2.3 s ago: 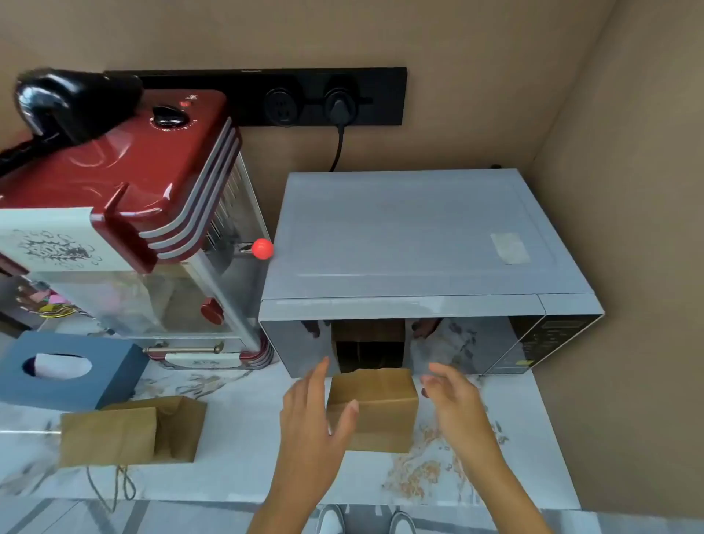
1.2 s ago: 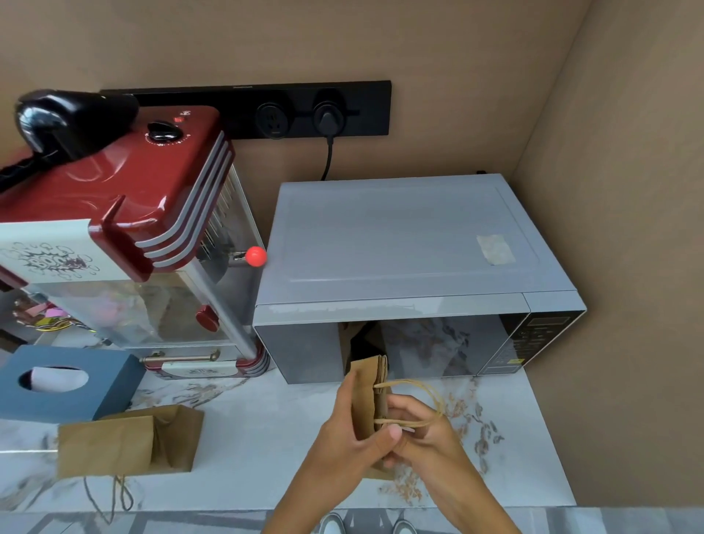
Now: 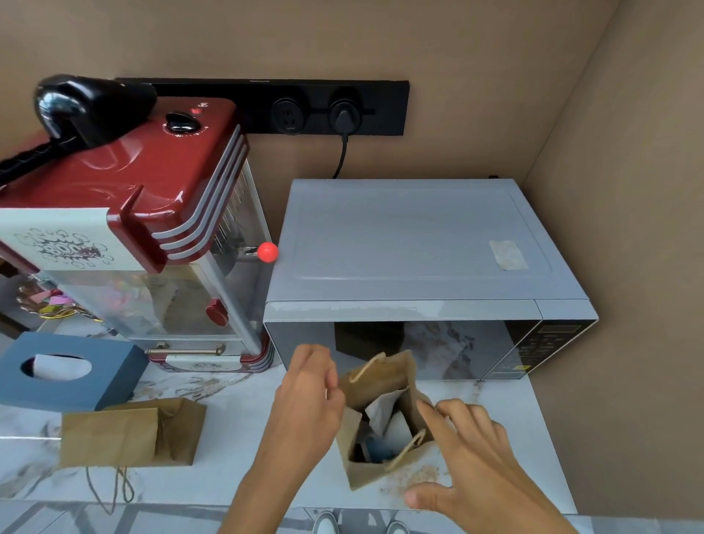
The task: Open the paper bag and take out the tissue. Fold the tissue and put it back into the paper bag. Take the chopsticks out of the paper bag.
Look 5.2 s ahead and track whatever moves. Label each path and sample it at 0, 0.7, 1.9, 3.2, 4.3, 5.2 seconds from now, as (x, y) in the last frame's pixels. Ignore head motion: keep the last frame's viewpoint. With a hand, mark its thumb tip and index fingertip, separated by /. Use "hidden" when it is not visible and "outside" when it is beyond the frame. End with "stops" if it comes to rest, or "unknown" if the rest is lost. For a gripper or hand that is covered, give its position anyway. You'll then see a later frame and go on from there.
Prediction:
brown paper bag with handles: (382, 421) (385, 437) (389, 414) (397, 443) (397, 443) (379, 408)
white tissue: (382, 412) (382, 412) (376, 370) (405, 316) (427, 371) (371, 391)
left hand: (326, 389)/(335, 392) (325, 434)/(344, 385) (358, 391)/(364, 359) (393, 338)/(343, 259) (407, 329)/(403, 334) (356, 402)/(356, 389)
right hand: (400, 489)/(409, 391) (475, 439)/(425, 420) (413, 350)/(425, 373) (429, 336)/(435, 309) (442, 332)/(424, 302) (409, 400)/(404, 403)

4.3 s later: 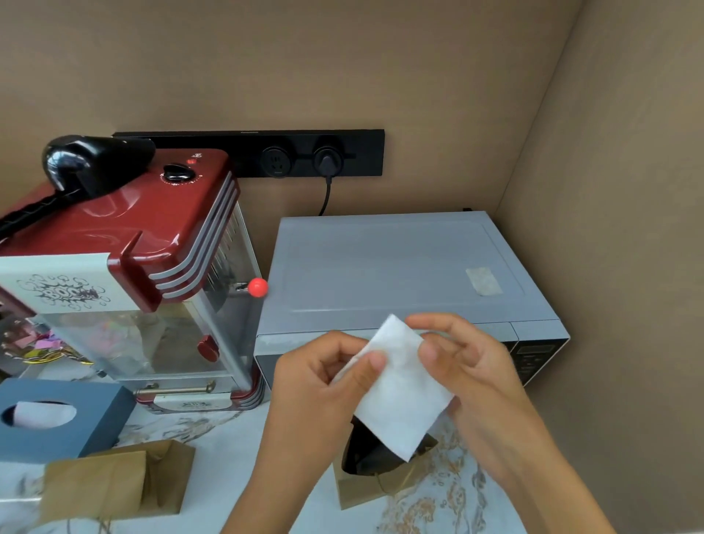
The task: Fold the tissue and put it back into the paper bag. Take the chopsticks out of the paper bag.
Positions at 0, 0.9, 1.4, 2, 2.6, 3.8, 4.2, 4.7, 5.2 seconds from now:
brown paper bag with handles: (380, 471) (369, 437) (373, 433) (367, 430) (366, 427) (367, 430) (375, 430) stops
white tissue: (396, 385) (363, 422) (356, 430) (351, 436) hidden hidden hidden hidden hidden
thin dark brown chopsticks: hidden hidden hidden hidden hidden hidden hidden (373, 414) (315, 395)
left hand: (386, 353)/(384, 359) (346, 432)/(346, 418) (338, 447)/(341, 389) (332, 440)/(340, 385) (332, 439)/(340, 387) (333, 414)/(342, 384) (338, 413)/(350, 385) (339, 399)/(351, 378) (331, 395)/(346, 397)
right hand: (416, 354)/(401, 328) (397, 426)/(392, 428) (335, 416)/(321, 430) (353, 414)/(336, 422) (343, 438)/(341, 431) (346, 453)/(352, 464) (351, 434)/(350, 449) (391, 379)/(378, 392) (403, 369)/(405, 395)

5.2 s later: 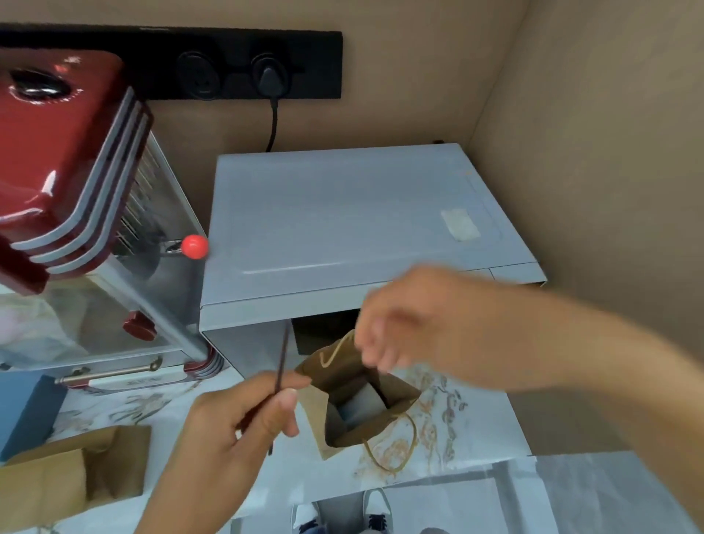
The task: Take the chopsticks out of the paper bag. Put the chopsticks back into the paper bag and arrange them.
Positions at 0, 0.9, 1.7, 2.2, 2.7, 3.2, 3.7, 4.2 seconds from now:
brown paper bag with handles: (355, 399) (349, 383) (348, 394) (352, 396) (356, 386) (356, 400) (356, 400) (359, 393)
thin dark brown chopsticks: (279, 383) (300, 393) (303, 393) (307, 393) (313, 385) (311, 369) (364, 385) (367, 385)
pale paper cup: (361, 406) (351, 410) (354, 389) (342, 420) (345, 409) stops
left hand: (299, 381)/(318, 379) (309, 383)/(309, 416) (312, 385)/(310, 418) (317, 382)/(315, 416) (322, 378)/(319, 410) (310, 386)/(315, 413) (347, 401)/(353, 388) (334, 384)/(339, 384)
right hand: (386, 343)/(391, 374) (353, 389)/(354, 390) (361, 440)/(363, 440) (351, 404)/(347, 400) (351, 396)/(350, 382) (330, 366)/(314, 366) (417, 355)/(423, 374) (406, 349)/(400, 358)

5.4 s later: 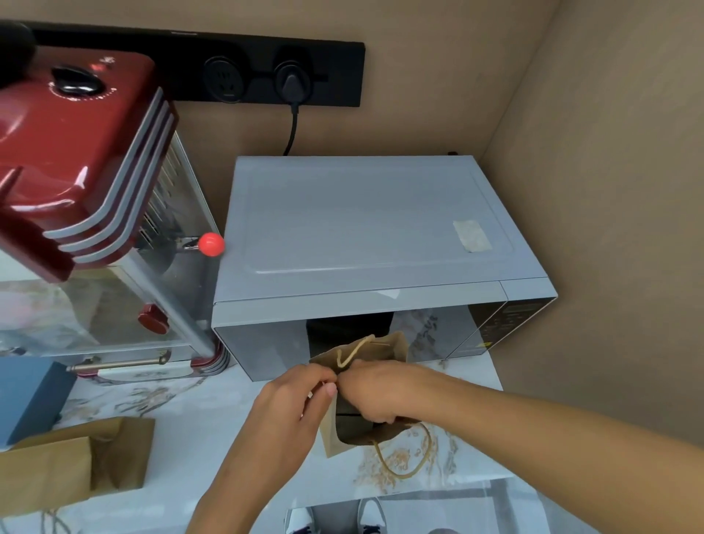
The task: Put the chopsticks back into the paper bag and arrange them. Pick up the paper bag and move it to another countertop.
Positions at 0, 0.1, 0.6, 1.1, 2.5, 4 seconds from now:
brown paper bag with handles: (365, 399) (365, 407) (370, 390) (371, 420) outside outside
left hand: (333, 382)/(344, 380) (315, 383)/(326, 367) (348, 415)/(329, 387) (310, 391)/(316, 401) outside outside
right hand: (377, 409)/(371, 411) (363, 395)/(369, 405) (404, 408)/(401, 354) (416, 372)/(415, 384) (571, 524)/(580, 531) outside

